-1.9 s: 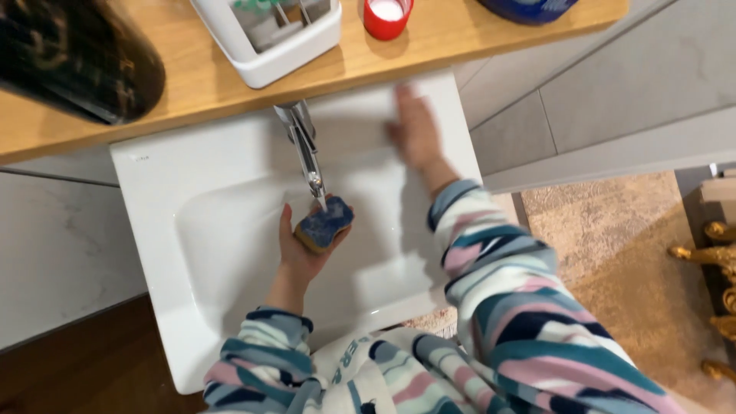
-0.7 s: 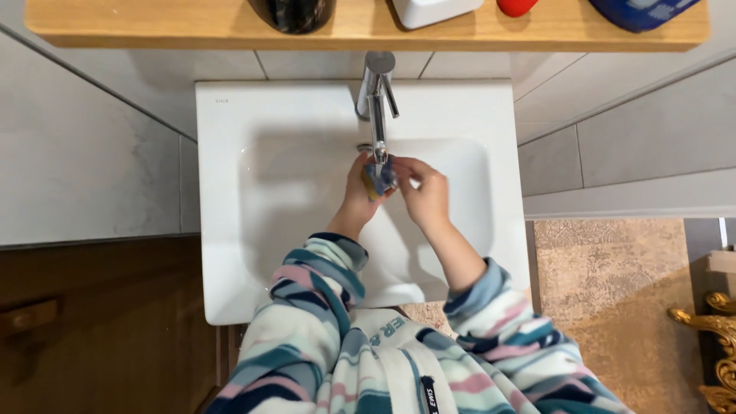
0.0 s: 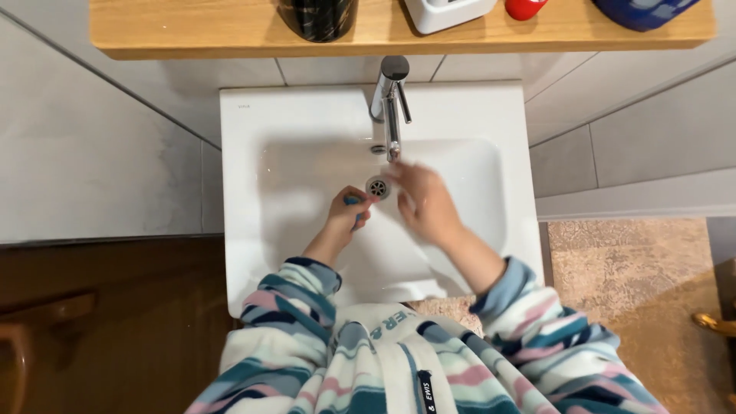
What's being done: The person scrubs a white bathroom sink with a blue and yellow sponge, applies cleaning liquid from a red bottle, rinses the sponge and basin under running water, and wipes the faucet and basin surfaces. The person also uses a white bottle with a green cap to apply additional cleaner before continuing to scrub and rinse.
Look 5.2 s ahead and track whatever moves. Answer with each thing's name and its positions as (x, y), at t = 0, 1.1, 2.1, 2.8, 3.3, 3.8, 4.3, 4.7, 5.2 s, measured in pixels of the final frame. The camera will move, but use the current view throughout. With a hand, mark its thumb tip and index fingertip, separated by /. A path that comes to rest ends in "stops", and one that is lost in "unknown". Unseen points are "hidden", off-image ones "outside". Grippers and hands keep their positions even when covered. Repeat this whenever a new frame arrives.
blue and yellow sponge: (353, 201) hidden hidden hidden hidden hidden hidden (328, 224) (309, 232)
left hand: (371, 198)/(365, 196) (338, 206)/(328, 225) (330, 228)/(336, 217) (346, 210)/(359, 182) (342, 233)/(356, 200) (330, 233)/(339, 201) (326, 235)/(332, 204) (319, 226)/(315, 209) (430, 248)/(456, 243)
right hand: (395, 194)/(387, 183) (386, 258)/(375, 231) (354, 268)/(354, 234) (383, 212)/(382, 191) (378, 209)/(368, 189) (364, 200)/(354, 176) (367, 195)/(356, 171) (388, 194)/(391, 196) (367, 190)/(366, 184)

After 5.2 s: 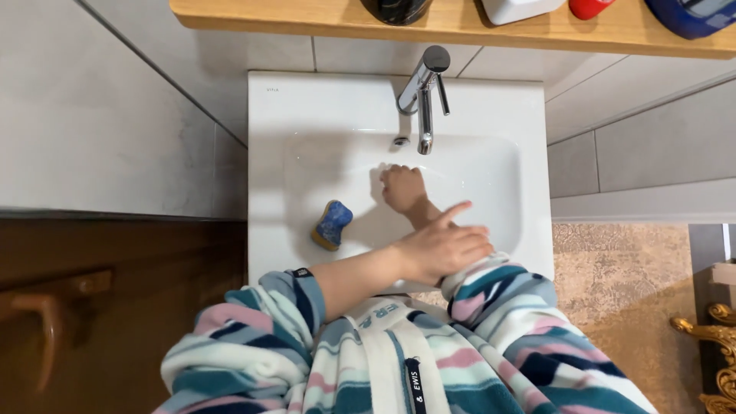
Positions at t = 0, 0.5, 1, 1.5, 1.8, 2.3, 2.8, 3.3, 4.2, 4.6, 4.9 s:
blue and yellow sponge: (332, 225) (332, 225) (340, 223) (369, 248) (369, 248) (369, 248) (369, 248) (369, 248) (354, 229) (345, 220) (337, 225)
white cleaner bottle: (520, 10) (520, 10) outside (539, 193) (430, 238) (407, 263) (402, 209) (403, 214) (407, 217) (389, 186) (367, 151)
green bottle cap: hidden hidden hidden (639, 166) (439, 225) (412, 210) (391, 199) (375, 205) hidden hidden hidden
left hand: (465, 249)/(495, 246) (444, 257)/(469, 244) (336, 242)/(331, 210) (391, 214)/(385, 192) (460, 223)/(448, 195) (427, 232)/(418, 231) (402, 223)/(390, 177) (391, 210)/(361, 210) (363, 251)/(336, 226) (345, 238)/(332, 224) (338, 244)/(325, 227)
right hand: (388, 188)/(387, 182) (490, 150)/(493, 142) outside (501, 245)/(550, 146) (410, 271)/(438, 205) (415, 295)/(399, 247) (399, 242)/(410, 201) (402, 238)/(409, 202) (415, 235)/(416, 206) (389, 215)/(405, 182) (361, 178)/(385, 151)

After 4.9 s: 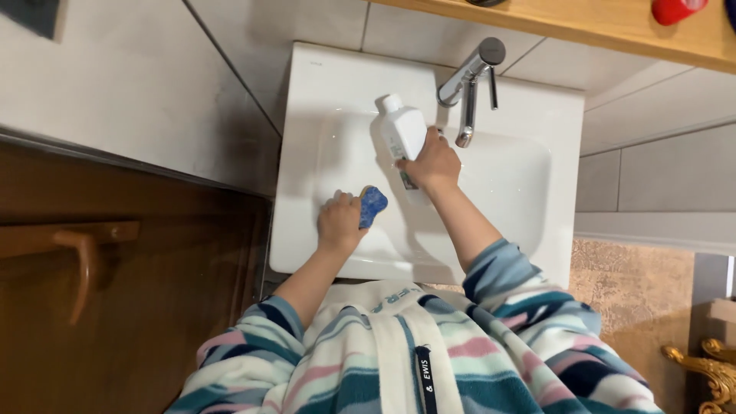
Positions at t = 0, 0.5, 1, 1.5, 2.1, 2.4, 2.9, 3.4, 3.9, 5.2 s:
blue and yellow sponge: (370, 206) (367, 206) (371, 202) (386, 183) (390, 182) (392, 182) (393, 182) (387, 175) (369, 143) (411, 76)
white cleaner bottle: (406, 138) (408, 138) (423, 176) (430, 204) (445, 200) (447, 202) (452, 202) (441, 196) (469, 201) (454, 215)
green bottle cap: hidden hidden (361, 205) (362, 197) (365, 196) (366, 196) (366, 197) (362, 193) (355, 167) (448, 192)
left hand: (362, 227)/(352, 209) (363, 230)/(349, 208) (368, 217)/(361, 206) (380, 201)/(370, 188) (386, 201)/(376, 185) (386, 201)/(377, 185) (387, 200)/(378, 184) (384, 195)/(374, 180) (352, 166)/(361, 147) (452, 208)/(466, 183)
right hand: (400, 164)/(426, 140) (397, 148)/(425, 134) (416, 202)/(438, 171) (439, 223)/(443, 191) (455, 220)/(455, 188) (458, 221)/(457, 188) (463, 219)/(458, 188) (446, 222)/(452, 187) (459, 229)/(484, 198) (443, 235)/(467, 199)

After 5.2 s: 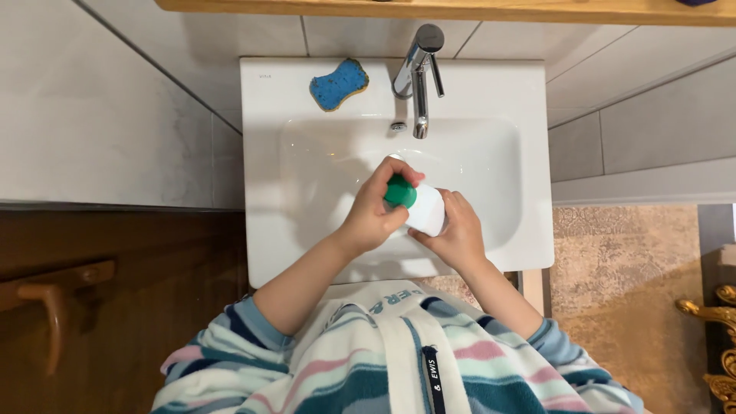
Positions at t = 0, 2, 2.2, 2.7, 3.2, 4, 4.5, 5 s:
blue and yellow sponge: (339, 84) (346, 82) (351, 160) (362, 134) (282, 95) (340, 75) (252, 149) (265, 127)
white cleaner bottle: (424, 209) outside stops
left hand: (407, 207)/(413, 182) (342, 104)/(333, 81) (354, 151)/(358, 148) (328, 172)/(315, 138) (266, 191)/(255, 165) (266, 186)/(253, 161) (258, 190)/(247, 160) (263, 200)/(252, 161)
right hand: (411, 232)/(429, 193) outside (441, 153)/(448, 139) (356, 152)/(357, 122) (293, 121)/(278, 98) (330, 97)/(324, 75) (266, 166)/(250, 156) (269, 154)/(257, 120)

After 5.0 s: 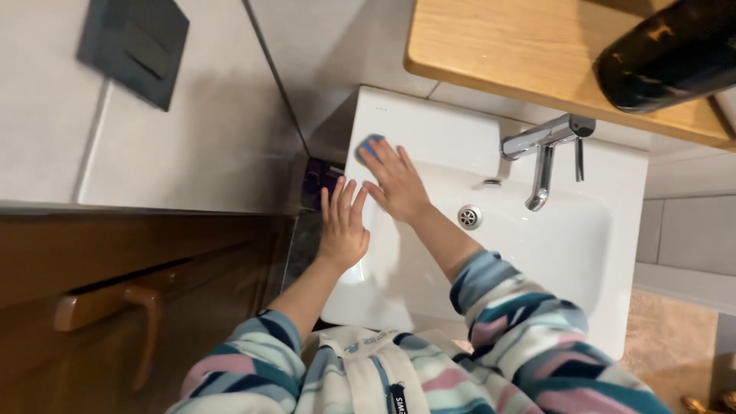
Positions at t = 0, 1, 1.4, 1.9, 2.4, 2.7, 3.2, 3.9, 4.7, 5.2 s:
blue and yellow sponge: (370, 149) (370, 112) (368, 118) (366, 125) (364, 132) (385, 104) (371, 154) (350, 216) (435, 269) (392, 238)
left hand: (353, 224)/(364, 187) (356, 219)/(369, 183) (365, 217)/(371, 188) (370, 224)/(371, 196) (362, 219)/(362, 186) (362, 219)/(353, 184) (322, 242)/(300, 216) (333, 258)/(298, 235) (343, 255)/(323, 230) (351, 263)/(331, 238)
right hand: (367, 178)/(367, 142) (377, 130)/(369, 110) (476, 125)/(491, 106) (478, 139)/(490, 123) (371, 156)/(357, 142) (386, 127)/(374, 111) (380, 175)/(362, 162) (360, 251)/(348, 220) (439, 296)/(425, 271) (387, 263)/(395, 229)

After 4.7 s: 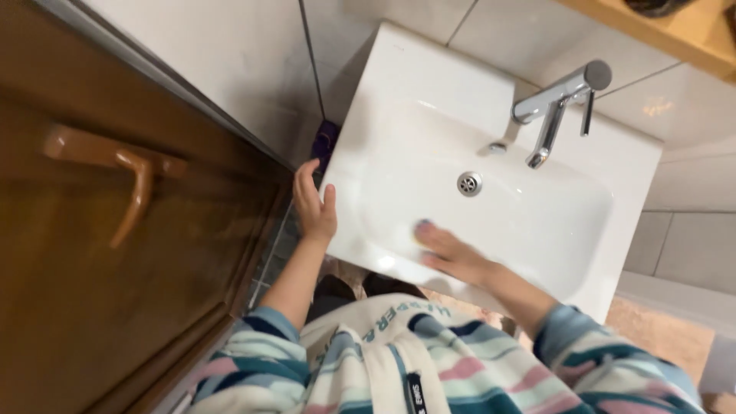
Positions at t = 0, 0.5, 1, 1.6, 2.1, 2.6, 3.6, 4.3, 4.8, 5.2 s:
blue and yellow sponge: (424, 231) (387, 196) (392, 212) (393, 140) (422, 153) (441, 142) (489, 201) (397, 187) (427, 246) (375, 261)
left hand: (331, 188)/(317, 163) (339, 197)/(323, 171) (346, 198)/(329, 169) (354, 209)/(349, 176) (357, 211)/(353, 173) (357, 213)/(355, 174) (355, 215)/(363, 185) (355, 214)/(363, 183) (357, 210)/(361, 179) (330, 212)/(337, 176)
right hand: (424, 257)/(414, 234) (376, 218)/(391, 189) (375, 236)/(393, 199) (396, 170)/(390, 138) (383, 173)/(406, 150) (392, 144)/(432, 132) (468, 215)/(480, 198) (385, 211)/(400, 182) (420, 264)/(425, 243) (369, 274)/(382, 256)

